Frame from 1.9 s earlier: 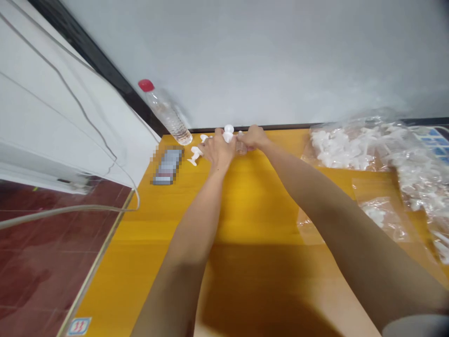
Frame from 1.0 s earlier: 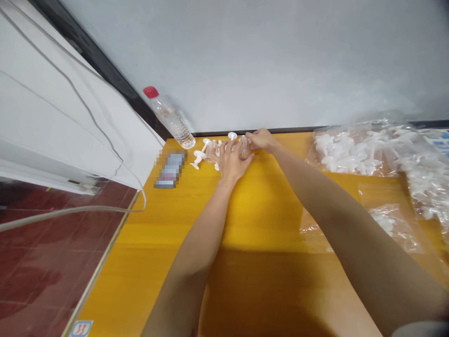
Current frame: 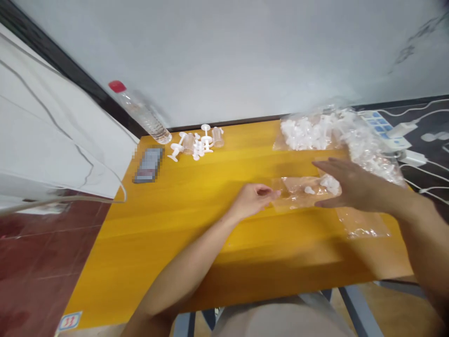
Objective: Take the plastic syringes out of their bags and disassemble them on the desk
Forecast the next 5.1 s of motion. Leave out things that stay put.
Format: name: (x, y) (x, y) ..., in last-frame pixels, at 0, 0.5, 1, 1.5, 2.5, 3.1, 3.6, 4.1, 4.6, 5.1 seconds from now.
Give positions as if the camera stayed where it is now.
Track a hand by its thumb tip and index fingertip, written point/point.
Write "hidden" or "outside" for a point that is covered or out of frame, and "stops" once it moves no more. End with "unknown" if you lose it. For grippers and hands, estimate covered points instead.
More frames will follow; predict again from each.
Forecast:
clear plastic bag: (309, 191) (292, 198) (275, 194) (277, 188) (299, 180) (325, 180) (319, 162) stops
small white nozzle: hidden hidden hidden hidden hidden (263, 191) (263, 191) (244, 163) (224, 136) (224, 136)
small white nozzle: hidden hidden hidden hidden hidden hidden hidden (241, 200) (244, 146) (233, 139)
left hand: (278, 195)/(275, 197) (274, 207)/(275, 198) (257, 212)/(255, 197) (252, 203)/(252, 190) (259, 207)/(260, 190) (258, 205)/(260, 198) (262, 205)/(262, 184) unknown
right hand: (317, 200)/(311, 162) (308, 203)/(308, 171) (304, 185)/(304, 188) (309, 176)/(308, 169) (326, 166)/(324, 155) (387, 168)/(387, 160) (367, 227)/(398, 211) (280, 211)/(276, 198) (247, 148)/(244, 146) (227, 134)/(226, 130)

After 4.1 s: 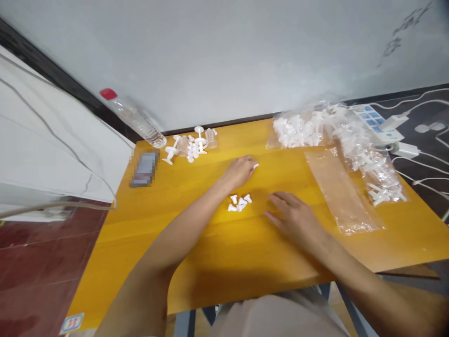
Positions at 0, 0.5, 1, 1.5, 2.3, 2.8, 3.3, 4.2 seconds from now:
small white nozzle: (236, 162) (216, 136) (216, 137) (216, 138) (216, 138) hidden hidden hidden
small white nozzle: (234, 199) (236, 146) (225, 139) (214, 132) (214, 132) hidden hidden hidden
small white nozzle: (232, 208) (232, 208) (232, 208) (232, 208) (216, 149) (217, 134) (215, 139) hidden
small white nozzle: (248, 198) (248, 198) (248, 198) (248, 198) (231, 149) (225, 143) (218, 136) hidden
small white nozzle: (241, 201) (241, 201) (241, 201) (241, 201) (241, 201) (241, 201) (241, 201) (227, 143)
small white nozzle: (241, 208) (241, 208) (241, 208) (241, 208) (241, 208) (241, 208) (241, 208) (222, 158)
right hand: (272, 209)/(268, 196) (239, 148)/(237, 146) (220, 135)/(220, 131) (227, 148)/(223, 146) (235, 148)/(234, 153) (226, 140)/(224, 138) (237, 173)/(241, 171) (228, 146)/(228, 145)

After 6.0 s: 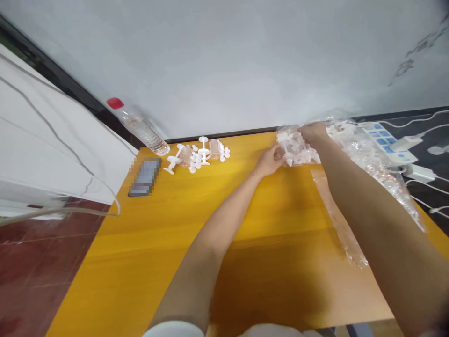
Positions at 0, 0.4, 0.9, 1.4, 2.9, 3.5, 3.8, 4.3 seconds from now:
clear plastic bag: (295, 147) (268, 154) (261, 231) (264, 231) (272, 233) (273, 236) (273, 241) (270, 240)
white syringe plunger: hidden hidden (263, 227) (259, 226) (262, 233) (262, 238) (262, 243) (251, 238)
bunch of small white nozzles: hidden hidden (266, 238) (267, 234) (276, 244) (275, 247) stops
left hand: (289, 159)/(283, 147) (259, 144)/(249, 136) (258, 240)/(256, 209) (235, 227)/(229, 229) (241, 236)/(246, 229) (254, 244)/(252, 236) (250, 250)/(247, 242) (237, 239)/(232, 236)
right hand: (298, 131)/(298, 132) (265, 159)/(265, 160) (260, 249)/(262, 204) (265, 247)/(255, 199) (273, 219)/(263, 197) (271, 216)/(263, 197) (273, 214)/(264, 199) (271, 216)/(265, 220)

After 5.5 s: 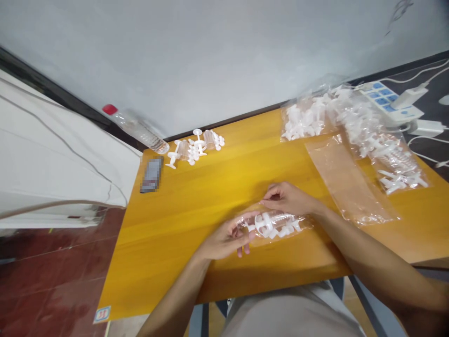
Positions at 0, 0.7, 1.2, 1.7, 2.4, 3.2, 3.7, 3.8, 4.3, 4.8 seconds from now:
clear plastic bag: (272, 223) (268, 221) (261, 208) (264, 216) (271, 241) stops
white syringe plunger: (259, 224) (255, 224) (233, 207) (137, 205) (234, 166) (233, 166) (227, 165) stops
clear syringe barrel: (281, 220) (276, 219) (263, 206) (186, 206) (252, 165) (249, 163) (242, 160) stops
small white nozzle: hidden hidden hidden (231, 210) (267, 164) (263, 159) (258, 153) (257, 156) stops
bunch of small white nozzles: (283, 230) (277, 228) (272, 215) (294, 214) (298, 233) stops
left hand: (255, 237)/(259, 216) (251, 229)/(251, 222) (236, 211)/(229, 207) (123, 195)/(113, 195) (231, 165)/(231, 160) (240, 170)/(235, 162) (236, 171)/(229, 161) (236, 172)/(229, 162) (230, 163)/(229, 164) (229, 161)/(228, 165)
right hand: (261, 203)/(270, 210) (261, 199)/(265, 205) (266, 186)/(267, 194) (271, 188)/(271, 197) (258, 148)/(271, 169) (261, 148)/(270, 168) (259, 150)/(264, 170) (258, 151)/(265, 169) (256, 154)/(262, 163) (257, 151)/(264, 166)

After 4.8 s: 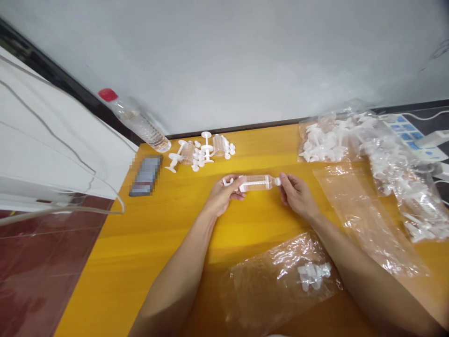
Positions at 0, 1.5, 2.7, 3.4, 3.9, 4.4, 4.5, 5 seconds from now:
white syringe plunger: (239, 183) (231, 177) (238, 131) (238, 146) (237, 143) (235, 143) stops
clear syringe barrel: (258, 183) (247, 172) (255, 146) (253, 146) (251, 145) (254, 144) (253, 144) (247, 143)
small white nozzle: (278, 182) (248, 135) hidden hidden hidden hidden hidden hidden
left hand: (245, 179)/(240, 181) (239, 175)/(232, 173) (243, 138)/(235, 134) (240, 147)/(242, 141) (237, 139)/(239, 136) (227, 133)/(227, 125) (225, 142)/(225, 134) (236, 160)/(244, 160)
right hand: (280, 173)/(283, 190) (247, 140)/(251, 138) (249, 142)/(260, 152) (249, 140)/(260, 153) (246, 137)/(255, 149) (251, 136)/(261, 147) (252, 139)/(261, 148) (248, 144)/(252, 150)

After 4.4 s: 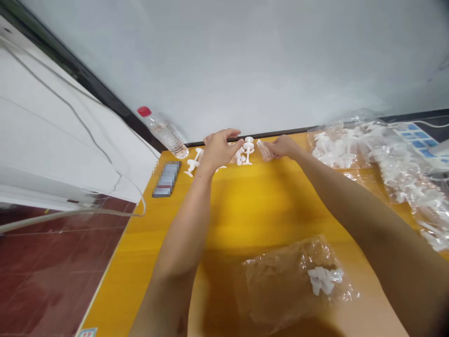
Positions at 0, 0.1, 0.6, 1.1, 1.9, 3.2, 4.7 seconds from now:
clear plastic bag: (296, 281) (296, 281) (296, 281) (296, 281) (289, 265) (317, 219) (369, 226)
bunch of small white nozzles: (325, 279) (325, 279) (325, 279) (325, 279) (318, 264) (271, 224) (274, 225)
left hand: (241, 141)/(241, 134) (239, 150)/(240, 143) (248, 165)/(255, 165) (245, 180)/(248, 176) (256, 280)/(250, 258) (271, 238)/(262, 217) (286, 229)/(285, 216)
right hand: (262, 144)/(271, 154) (263, 147)/(271, 155) (259, 151)/(263, 157) (260, 148)/(268, 155) (337, 248)/(335, 244) (350, 206)/(351, 202) (365, 259)/(410, 227)

